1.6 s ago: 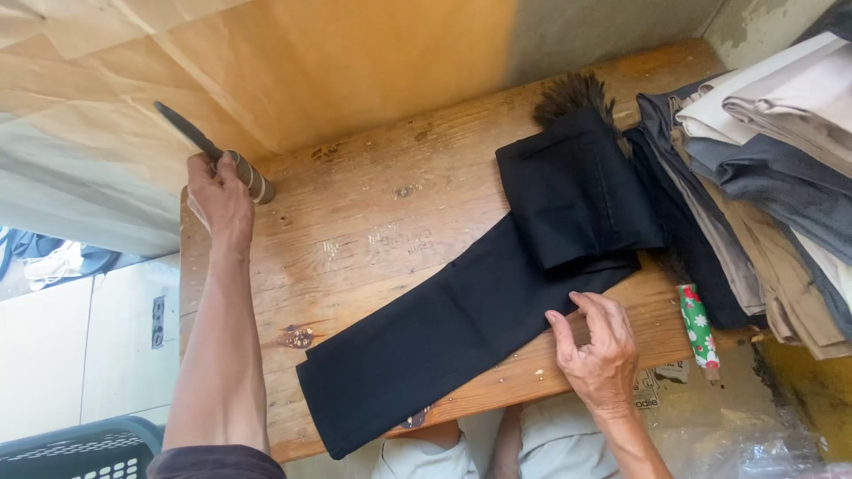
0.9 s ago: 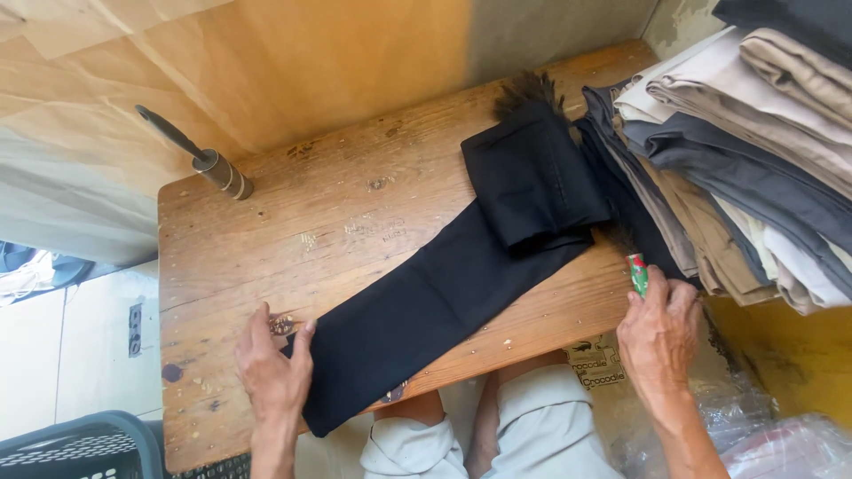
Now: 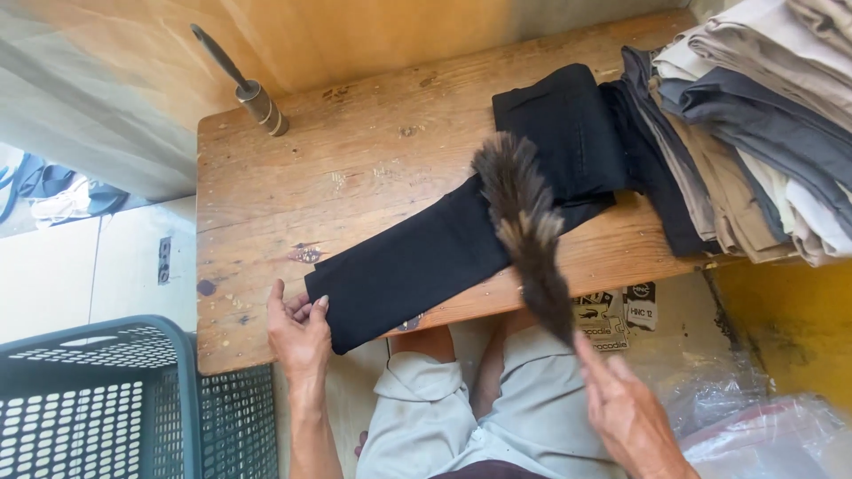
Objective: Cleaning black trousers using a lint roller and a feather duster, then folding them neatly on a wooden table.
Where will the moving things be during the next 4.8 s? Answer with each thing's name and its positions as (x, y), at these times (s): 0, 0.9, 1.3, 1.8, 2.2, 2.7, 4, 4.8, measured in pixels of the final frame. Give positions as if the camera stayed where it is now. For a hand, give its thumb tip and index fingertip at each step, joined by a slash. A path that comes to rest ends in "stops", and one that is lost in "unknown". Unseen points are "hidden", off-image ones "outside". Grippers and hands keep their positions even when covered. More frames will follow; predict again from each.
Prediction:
black trousers: (459, 237) (470, 228) (452, 241) (415, 263) (419, 241) (398, 252) (408, 216) (422, 238)
feather duster: (538, 263) (560, 270) (550, 265) (511, 270) (618, 248) (488, 251) (453, 314) (419, 305)
left hand: (322, 304)/(279, 283) (359, 295)/(304, 286) (363, 311)/(335, 292) (264, 367)/(231, 350) (222, 341)/(129, 333) (317, 309)/(283, 285) (328, 284)/(286, 259) (352, 305)/(329, 291)
right hand: (589, 375)/(577, 334) (562, 378)/(545, 372) (568, 351)/(570, 311) (570, 338)/(547, 290) (620, 340)/(647, 301) (548, 311)/(529, 263) (536, 365)/(510, 324) (500, 357)/(459, 313)

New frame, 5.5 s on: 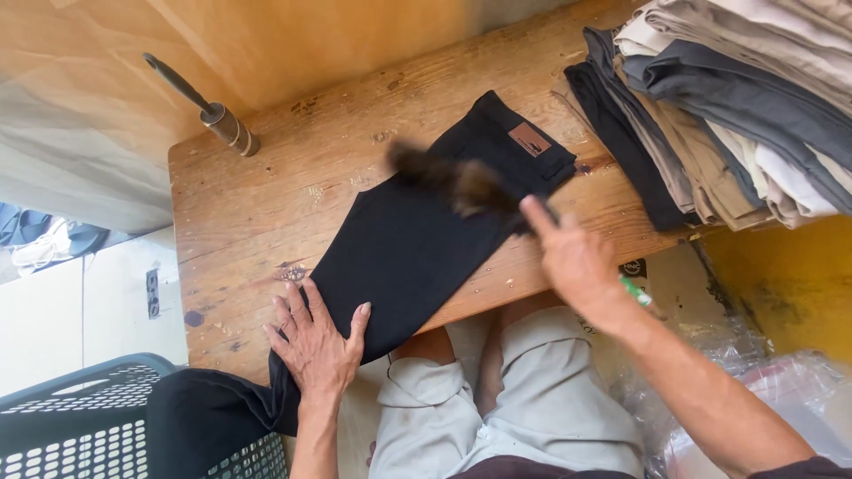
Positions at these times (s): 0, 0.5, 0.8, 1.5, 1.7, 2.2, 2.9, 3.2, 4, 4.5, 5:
black trousers: (399, 253) (401, 254) (399, 247) (399, 264) (410, 246) (411, 236) (411, 238) (396, 241) (391, 235) stops
feather duster: (486, 193) (478, 208) (478, 208) (445, 220) (578, 112) (618, 193) (608, 222) (522, 252) (516, 124) stops
left hand: (366, 309)/(302, 282) (366, 304)/(303, 277) (365, 305)/(302, 277) (366, 308)/(302, 281) (366, 308)/(302, 281) (366, 304)/(303, 277) (365, 304)/(303, 278) (365, 302)/(303, 277) (490, 193)/(475, 148) (507, 207)/(495, 157) (501, 212)/(502, 188)
right hand: (553, 237)/(531, 201) (558, 244)/(528, 210) (559, 280)/(526, 242) (524, 243)/(488, 212) (609, 182)/(599, 128) (651, 279)/(641, 234) (658, 304)/(648, 260) (610, 302)/(574, 261) (554, 178)/(545, 141) (550, 172)/(546, 138) (550, 168)/(548, 137)

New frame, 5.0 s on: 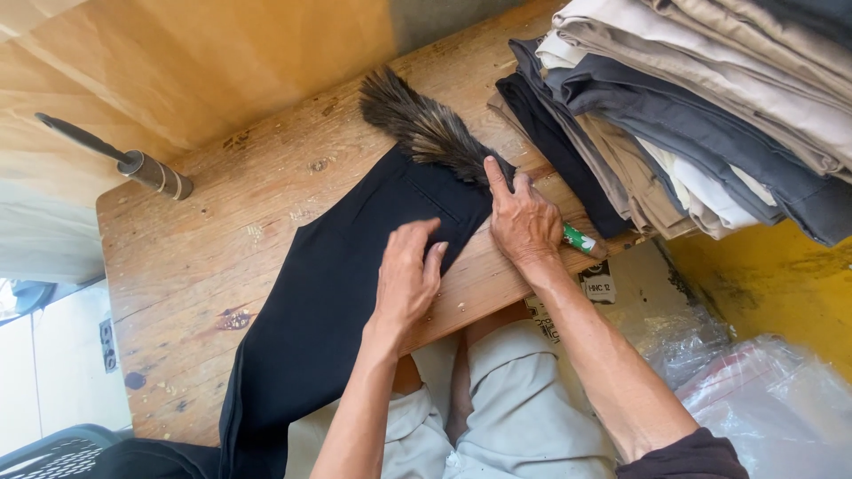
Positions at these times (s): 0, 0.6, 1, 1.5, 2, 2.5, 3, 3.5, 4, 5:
black trousers: (333, 282) (363, 278) (365, 273) (366, 278) (352, 302) (297, 254) (322, 318) (325, 295) (329, 296) (319, 298)
feather duster: (453, 145) (431, 180) (517, 141) (356, 133) (358, 135) (433, 67) (370, 288) (376, 193) (395, 145) (402, 342)
left hand: (443, 247)/(443, 221) (320, 297)/(273, 289) (319, 299)/(275, 304) (306, 318)/(293, 316) (264, 403)/(258, 415) (144, 417)/(110, 435) (295, 453)/(276, 396) (320, 386)/(275, 341) (325, 387)/(274, 343) (329, 390)/(275, 344)
right hand: (494, 190)/(487, 160) (475, 238)/(458, 203) (543, 212)/(534, 166) (371, 173)/(414, 177) (416, 174)/(417, 186) (423, 123)/(434, 118) (468, 311)/(431, 294) (455, 256)/(421, 212) (473, 210)/(431, 164) (498, 342)/(448, 325)

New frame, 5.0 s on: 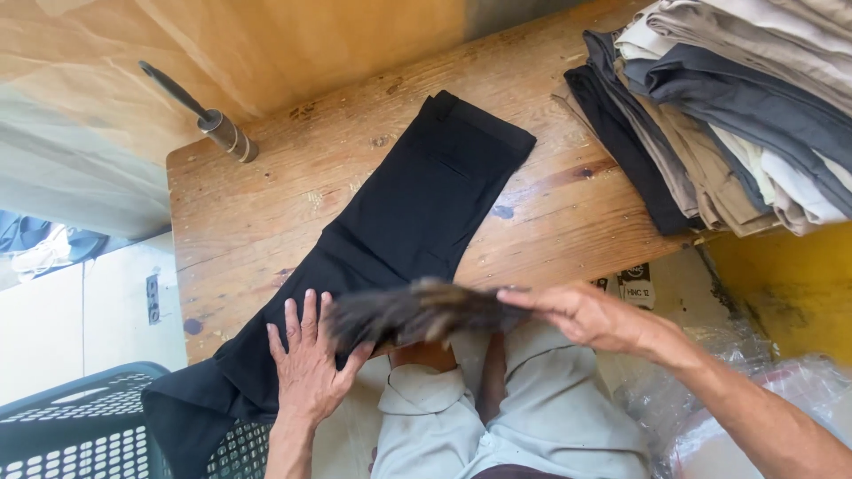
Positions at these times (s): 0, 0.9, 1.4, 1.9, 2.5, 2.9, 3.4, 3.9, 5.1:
black trousers: (373, 259) (380, 245) (378, 258) (392, 249) (428, 192) (404, 210) (404, 216) (409, 207) (410, 223)
feather duster: (453, 309) (454, 285) (531, 174) (577, 137) (584, 132) (477, 171) (476, 169) (401, 284) (464, 175)
left hand: (371, 348)/(325, 298) (372, 343)/(326, 295) (351, 296)/(321, 273) (365, 227)/(355, 224) (422, 153)/(371, 108) (352, 233)/(337, 242) (341, 261)/(329, 268) (326, 285)/(322, 294) (329, 287)/(320, 294)
right hand: (547, 320)/(500, 296) (545, 297)/(512, 273) (585, 227)/(571, 191) (601, 203)/(609, 167) (607, 205)/(617, 165) (546, 227)/(516, 196) (542, 225)/(518, 193) (488, 286)/(449, 260) (535, 220)/(507, 195)

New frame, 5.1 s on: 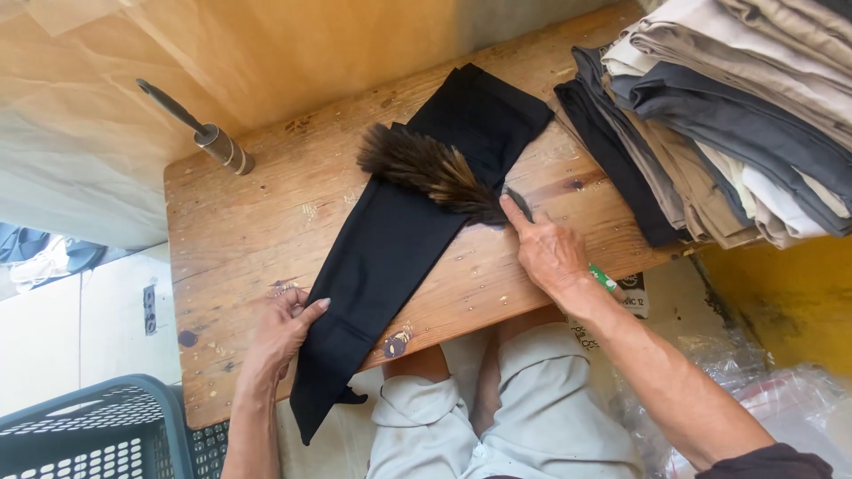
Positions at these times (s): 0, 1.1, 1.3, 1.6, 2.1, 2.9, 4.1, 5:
black trousers: (406, 233) (411, 233) (408, 232) (404, 234) (407, 231) (408, 223) (413, 212) (438, 160)
feather duster: (459, 185) (459, 182) (459, 181) (457, 181) (461, 184) (472, 317) (534, 164) (492, 228)
left hand: (327, 298)/(318, 305) (336, 357)/(350, 337) (348, 369)/(353, 349) (296, 363)/(284, 363) (313, 360)/(295, 332) (339, 375)/(322, 339) (390, 247)/(344, 216) (409, 127)/(389, 100)
right hand: (530, 228)/(502, 204) (528, 219)/(507, 189) (528, 219)/(508, 189) (527, 220)/(507, 189) (524, 225)/(504, 200) (563, 335)/(535, 318) (575, 219)/(572, 187) (574, 253)/(548, 228)

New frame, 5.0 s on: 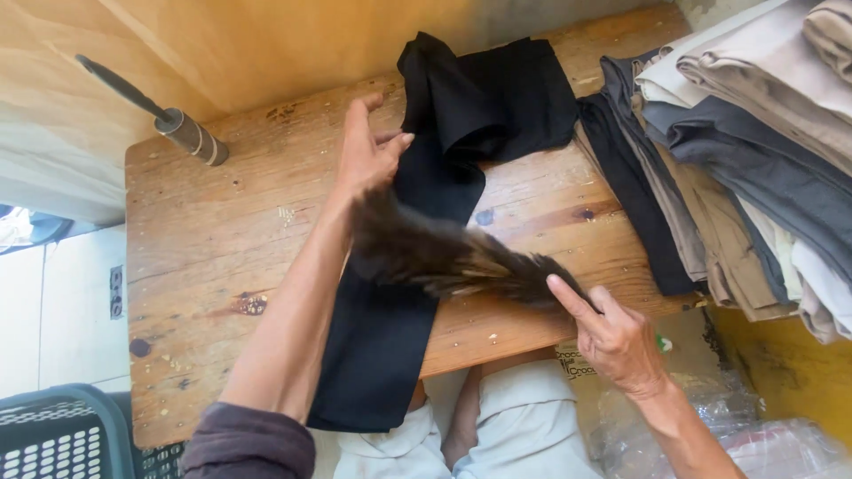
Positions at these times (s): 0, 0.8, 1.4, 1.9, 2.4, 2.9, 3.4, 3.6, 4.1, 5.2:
black trousers: (437, 180) (438, 226) (429, 234) (429, 193) (359, 269) (360, 258) (339, 301) (330, 304) (331, 275) (362, 355)
feather duster: (493, 266) (415, 421) outside (478, 440) (572, 355) (578, 353) (574, 336) (432, 471) (590, 167) (583, 164)
left hand: (406, 140)/(384, 104) (450, 148)/(437, 155) (460, 185)/(437, 150) (379, 268)/(357, 245) (146, 452)/(154, 447) (387, 337)/(344, 265) (396, 382)/(400, 337) (400, 410)/(396, 348) (378, 319)/(357, 282) outside
right hand: (582, 304)/(557, 276) (506, 422)/(460, 400) outside outside/(536, 478) (612, 465)/(596, 434) (605, 460)/(596, 419) (610, 456)/(618, 427) (564, 424)/(534, 425) (626, 239)/(617, 193) (625, 232)/(627, 192)

